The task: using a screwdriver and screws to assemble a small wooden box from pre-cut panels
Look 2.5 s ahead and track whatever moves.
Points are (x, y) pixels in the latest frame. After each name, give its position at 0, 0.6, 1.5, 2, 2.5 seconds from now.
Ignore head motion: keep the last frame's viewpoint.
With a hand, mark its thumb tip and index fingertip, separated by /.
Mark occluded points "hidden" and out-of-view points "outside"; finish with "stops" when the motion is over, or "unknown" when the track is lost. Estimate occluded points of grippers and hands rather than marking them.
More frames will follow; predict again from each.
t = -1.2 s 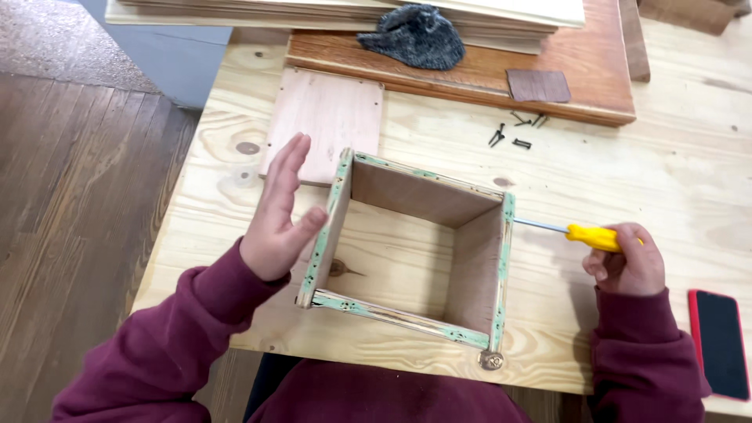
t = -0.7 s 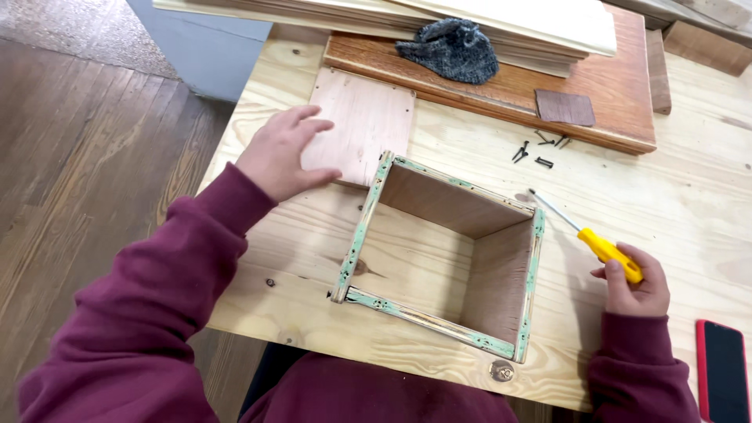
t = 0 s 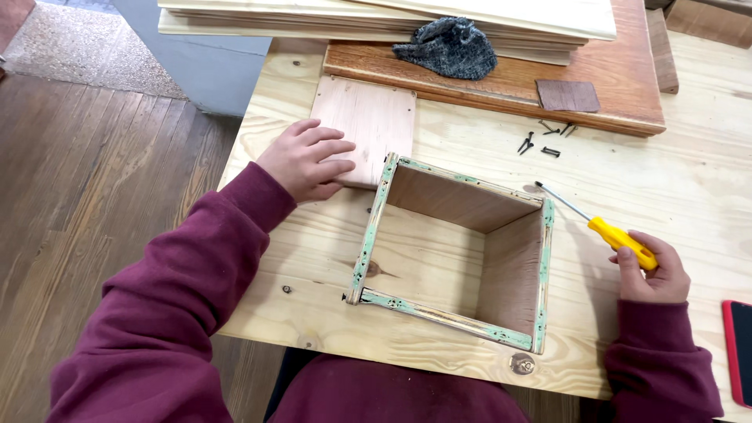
yellow-handled screwdriver: (605, 229) (581, 228) stops
pale plywood panel: (363, 129) (369, 102) (375, 121) stops
left hand: (343, 173)/(347, 167) (351, 140)/(340, 100) (316, 174)/(339, 146) (315, 174)/(338, 145) (504, 361)/(502, 320)
right hand: (626, 246)/(633, 235) (593, 257)/(605, 239) (564, 154)/(560, 147) unknown

